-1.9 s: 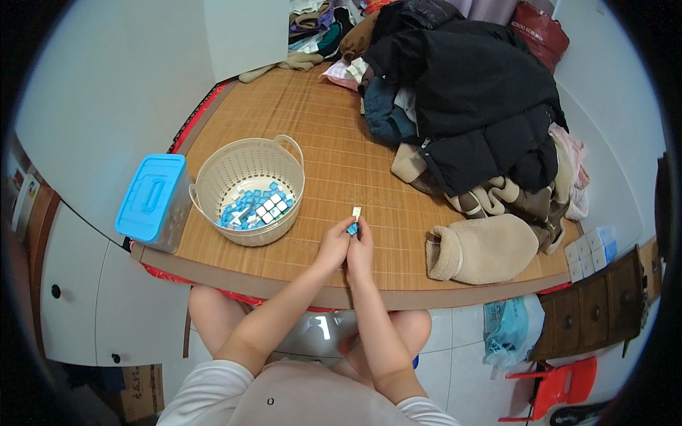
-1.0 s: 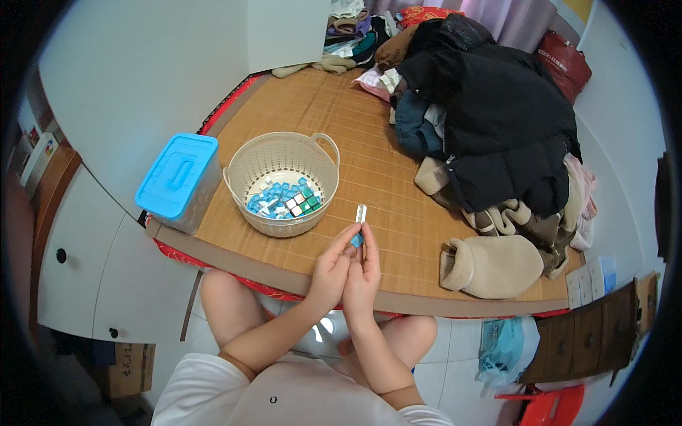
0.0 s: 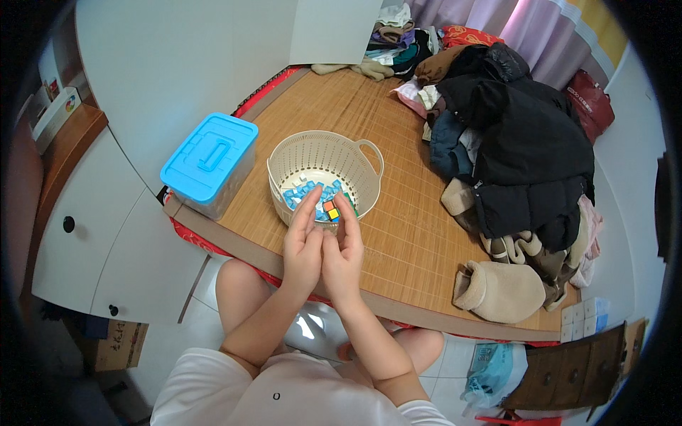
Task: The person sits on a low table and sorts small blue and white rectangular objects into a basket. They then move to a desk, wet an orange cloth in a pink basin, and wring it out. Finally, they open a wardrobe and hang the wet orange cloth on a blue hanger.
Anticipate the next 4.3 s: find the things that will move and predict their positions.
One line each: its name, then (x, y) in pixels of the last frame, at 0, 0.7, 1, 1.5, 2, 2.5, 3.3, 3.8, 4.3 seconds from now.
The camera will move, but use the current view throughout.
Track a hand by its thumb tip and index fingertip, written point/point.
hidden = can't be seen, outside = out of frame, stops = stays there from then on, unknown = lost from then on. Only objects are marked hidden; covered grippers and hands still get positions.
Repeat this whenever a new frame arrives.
storage box with blue lid: (211, 162) (211, 162) (213, 160) (212, 164) (201, 153) (333, 115) (334, 142) (336, 139) (341, 170)
beige plastic basket: (324, 179) (324, 179) (324, 179) (324, 179) (324, 179) (324, 179) (321, 212) (323, 209) (319, 236)
left hand: (317, 229)/(319, 191) (212, 215)/(202, 185) (180, 193)/(167, 177) (178, 188)/(173, 182) (171, 217)/(162, 196) (304, 176)/(282, 145) (311, 207)/(269, 170) (303, 196)/(277, 169) (290, 210)/(281, 169)
right hand: (329, 233)/(335, 198) (268, 239)/(264, 210) (226, 213)/(241, 191) (216, 196)/(232, 186) (225, 208)/(237, 180) (371, 167)/(366, 150) (381, 186)/(380, 176) (349, 221)/(357, 198) (369, 210)/(378, 191)

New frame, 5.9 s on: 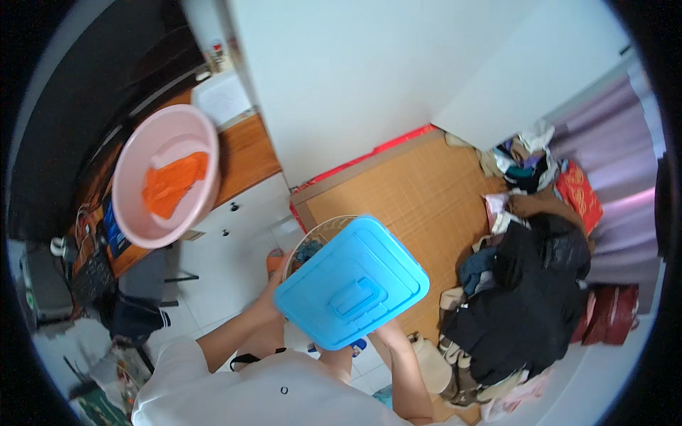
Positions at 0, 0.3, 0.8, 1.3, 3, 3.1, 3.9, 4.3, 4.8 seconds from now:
storage box with blue lid: (352, 283) (302, 254) (258, 204) (268, 167) (178, 138) (178, 136) (192, 98) (203, 89) (209, 89)
beige plastic basket: (318, 245) (240, 218) (186, 170) (185, 183) (123, 175) (122, 173) (161, 111) (190, 96) (209, 97)
pink basin: (166, 176) (166, 176) (166, 176) (166, 176) (143, 219) (144, 219) (125, 223) stops
left hand: (309, 287)/(299, 251) (244, 271)/(230, 227) (187, 266)/(175, 189) (165, 260)/(151, 260) (145, 273)/(151, 266) (146, 274)/(152, 267) (157, 156)/(165, 153) (174, 133)/(188, 131) (198, 122)/(192, 133)
right hand: (364, 307)/(362, 303) (325, 278)/(324, 270) (301, 227)/(301, 226) (298, 193)/(295, 202) (203, 182)/(200, 180) (202, 182)/(201, 177) (224, 127)/(232, 111) (241, 108)/(242, 99) (242, 100)/(251, 106)

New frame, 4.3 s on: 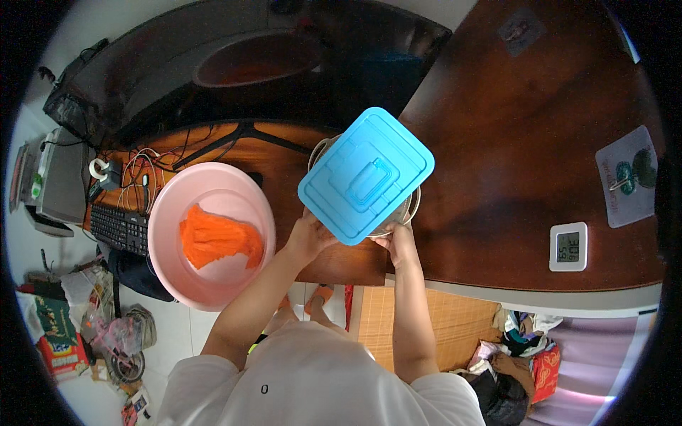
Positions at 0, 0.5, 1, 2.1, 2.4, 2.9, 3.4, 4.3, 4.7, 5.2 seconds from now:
storage box with blue lid: (367, 176) (368, 171) (357, 162) (370, 207) (371, 214) (378, 206) (381, 207) (384, 198) (381, 205) (375, 204)
beige plastic basket: (358, 186) (370, 195) (381, 201) (339, 182) (341, 187) (339, 186) (339, 190) stops
left hand: (320, 206)/(329, 204) (346, 209)/(326, 198) (333, 200)/(331, 195) (349, 248)/(333, 230) (345, 256)/(335, 237) (322, 214)/(318, 202) (327, 220)/(320, 200) (328, 225)/(321, 205) (329, 226)/(322, 206) (287, 258)/(277, 231)
right hand: (389, 226)/(390, 208) (392, 214)/(389, 211) (364, 238)/(370, 220) (352, 270)/(345, 259) (350, 263)/(345, 259) (378, 255)/(374, 252) (388, 255)/(384, 259) (392, 244)/(387, 239) (390, 250)/(385, 248) (320, 281)/(315, 271)

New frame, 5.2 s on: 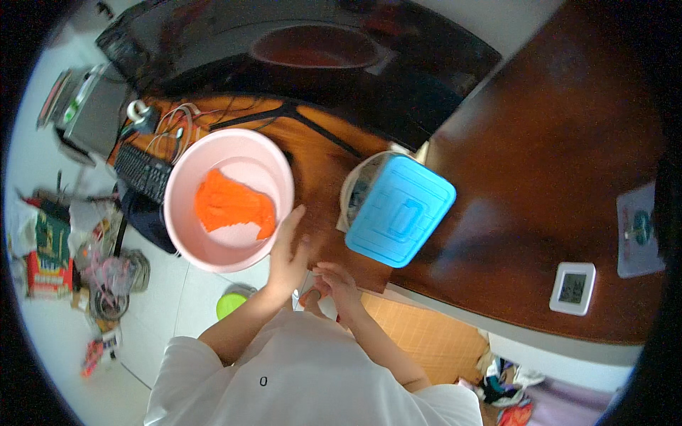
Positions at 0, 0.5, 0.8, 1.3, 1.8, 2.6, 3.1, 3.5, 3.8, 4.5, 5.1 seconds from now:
pink basin: (229, 200) (233, 200) (233, 200) (251, 202) (264, 207) stops
orange cloth: (232, 203) (232, 203) (232, 203) (232, 203) (232, 203) (277, 208) (278, 220) (280, 225) (285, 210) (282, 218) (279, 220)
left hand: (299, 240)/(297, 211) (185, 228)/(179, 219) (190, 234)/(185, 218) (204, 233)/(201, 214) (215, 236)/(205, 216) (276, 208)/(271, 190) (295, 234)/(291, 230) (280, 200)/(280, 193) (282, 209)/(279, 189) (297, 232)/(297, 226) (257, 185)/(259, 182)
right hand: (324, 273)/(322, 262) (279, 235)/(285, 226) (283, 235)/(285, 225) (310, 245)/(309, 237) (327, 255)/(327, 247) (297, 211)/(296, 212) (290, 202)/(277, 202) (297, 214)/(293, 211) (297, 219)/(305, 213) (296, 203)/(282, 203) (303, 208)/(309, 207)

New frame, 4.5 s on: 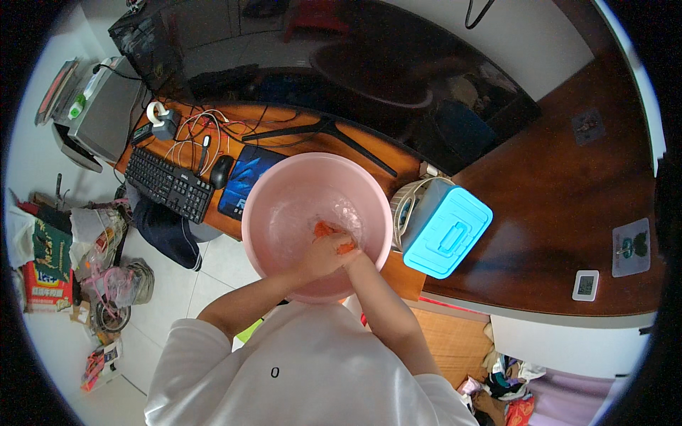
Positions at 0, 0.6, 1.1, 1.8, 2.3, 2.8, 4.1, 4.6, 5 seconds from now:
orange cloth: (332, 236) (323, 240) (320, 236) (331, 235) (326, 230) (322, 239) (327, 236) (339, 253) (320, 256)
left hand: (357, 251)/(351, 245) (301, 202)/(300, 199) (316, 221)/(309, 204) (349, 237)/(343, 233) (314, 219)/(312, 203) (334, 230)/(334, 217) (320, 234)/(317, 211) (346, 250)/(351, 245) (319, 223)/(325, 222)
right hand: (336, 220)/(320, 220) (346, 226)/(349, 224) (338, 231)/(337, 229) (335, 217)/(317, 217) (348, 232)/(347, 229) (336, 219)/(323, 222) (338, 239)/(334, 235) (340, 231)/(326, 229) (342, 236)/(331, 229)

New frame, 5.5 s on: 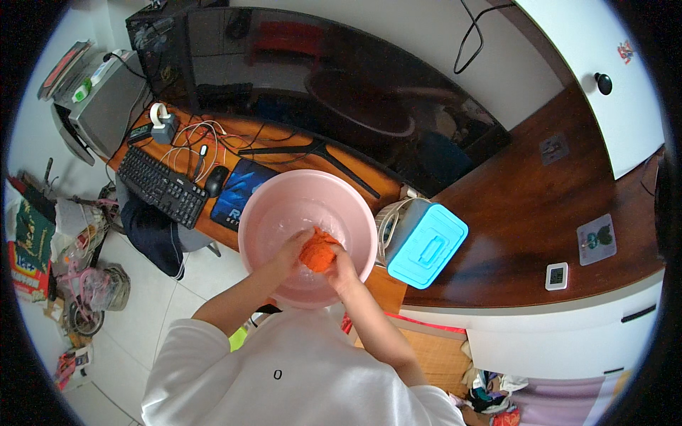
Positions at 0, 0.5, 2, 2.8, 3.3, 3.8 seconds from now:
orange cloth: (319, 250) (331, 258) (309, 252) (321, 237) (391, 313) (410, 396)
left hand: (312, 232)/(318, 232) (339, 255)/(334, 247) (308, 224)/(310, 228) (303, 221)/(327, 218) (384, 313)/(394, 296) (400, 403)/(414, 398)
right hand: (330, 243)/(319, 238) (330, 237)/(316, 235) (321, 247)/(311, 246) (322, 249)/(315, 230) (420, 327)/(393, 305) (415, 405)/(416, 389)

